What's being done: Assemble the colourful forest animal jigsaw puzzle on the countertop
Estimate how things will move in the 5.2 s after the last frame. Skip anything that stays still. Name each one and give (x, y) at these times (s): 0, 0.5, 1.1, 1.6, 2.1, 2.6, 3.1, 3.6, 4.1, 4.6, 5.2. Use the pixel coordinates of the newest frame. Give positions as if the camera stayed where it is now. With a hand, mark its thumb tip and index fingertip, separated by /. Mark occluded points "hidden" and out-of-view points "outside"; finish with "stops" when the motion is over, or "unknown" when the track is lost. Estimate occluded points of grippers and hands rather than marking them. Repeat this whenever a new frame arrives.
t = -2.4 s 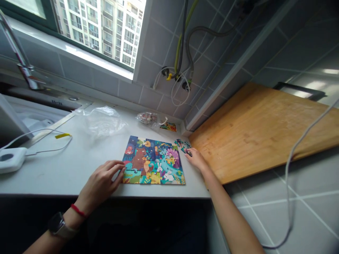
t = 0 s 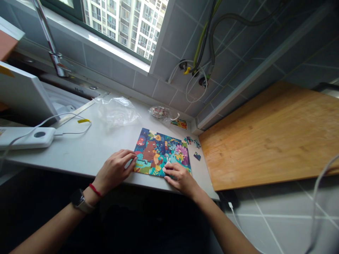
dark blue jigsaw piece: (197, 156) (197, 156) (197, 156) (197, 156) (198, 156) (199, 155) (198, 154) (181, 151) (176, 146) (175, 146) (170, 147)
right hand: (165, 177)/(160, 172) (166, 178)/(162, 172) (166, 178)/(164, 170) (160, 181)/(159, 169) (196, 158)/(195, 152) (196, 157)/(196, 152) (196, 156)/(195, 151) (180, 153)/(178, 146) (174, 149)/(170, 143) (171, 149)/(170, 143) (171, 145)/(171, 144)

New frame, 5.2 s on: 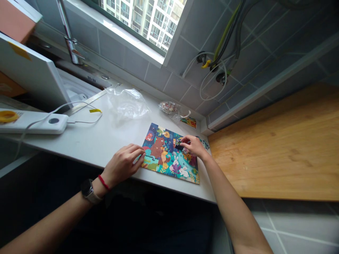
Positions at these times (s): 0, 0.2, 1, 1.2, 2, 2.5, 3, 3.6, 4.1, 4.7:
dark blue jigsaw piece: (179, 146) (172, 137) (166, 130) (161, 130) (195, 140) (196, 140) (194, 142) hidden hidden hidden
right hand: (179, 143)/(180, 142) (174, 134)/(173, 134) (160, 137)/(164, 131) (163, 134)/(164, 129) (191, 140)/(192, 141) (192, 141)/(193, 141) (192, 143)/(190, 139) (184, 148)/(189, 141) (196, 136)/(198, 134) (198, 140)/(199, 137)

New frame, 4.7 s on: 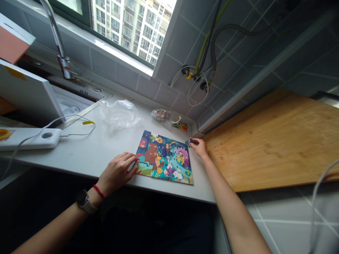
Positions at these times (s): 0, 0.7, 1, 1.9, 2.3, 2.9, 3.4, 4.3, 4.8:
dark blue and purple jigsaw piece: (194, 142) (187, 163) (188, 162) (187, 168) (185, 164) (184, 161) (186, 160) (182, 160) (183, 159)
right hand: (190, 144)/(191, 140) (186, 165)/(183, 159) (186, 165)/(183, 158) (183, 170)/(183, 163) (180, 165)/(179, 161) (180, 161)/(179, 157) (182, 162)/(181, 155) (180, 163)/(176, 159) (178, 161)/(182, 155)

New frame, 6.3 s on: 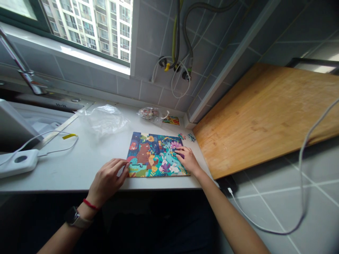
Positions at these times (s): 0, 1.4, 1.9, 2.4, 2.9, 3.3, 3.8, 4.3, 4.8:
dark blue and purple jigsaw piece: (179, 153) (169, 143) (169, 142) hidden hidden hidden hidden hidden hidden
teal and pink jigsaw piece: (182, 137) (182, 137) (182, 137) (182, 137) (181, 135) (178, 135) (175, 147) stops
right hand: (176, 155)/(173, 152) (167, 147)/(165, 144) (166, 148)/(164, 145) (186, 141)/(186, 137) (178, 132)/(180, 132) (177, 135)/(178, 135) (174, 153)/(173, 148) (175, 154)/(171, 147) (173, 151)/(176, 148)

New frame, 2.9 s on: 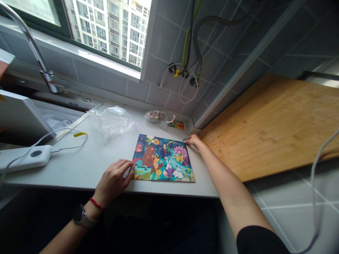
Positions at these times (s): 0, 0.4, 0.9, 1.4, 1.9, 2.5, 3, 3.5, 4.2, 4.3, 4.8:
teal and pink jigsaw piece: (186, 140) (184, 140) (181, 152) (181, 154) (182, 153) (181, 154) (182, 157) (183, 160) stops
right hand: (183, 137)/(184, 137) (181, 140)/(183, 140) (178, 158)/(177, 153) (179, 159)/(176, 152) (177, 156)/(180, 153) (177, 159)/(176, 153) (180, 160)/(178, 154) (177, 160)/(179, 156) (177, 160)/(178, 157) (177, 160)/(177, 157) (178, 161)/(175, 159)

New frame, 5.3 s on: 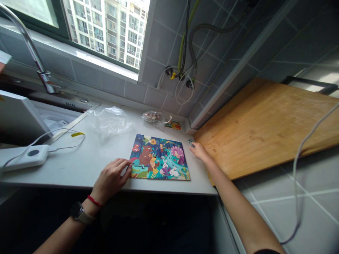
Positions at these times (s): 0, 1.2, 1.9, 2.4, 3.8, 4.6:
teal patterned jigsaw piece: (192, 143) hidden (163, 168) (148, 204) (191, 164) (190, 163)
teal and dark green jigsaw piece: hidden hidden (154, 166) (137, 188) (142, 174) (139, 179)
left hand: (131, 166)/(131, 167) (131, 166)/(131, 168) (141, 177)/(142, 170) (135, 192)/(132, 183) (144, 181)/(141, 172) (136, 184)/(136, 178)

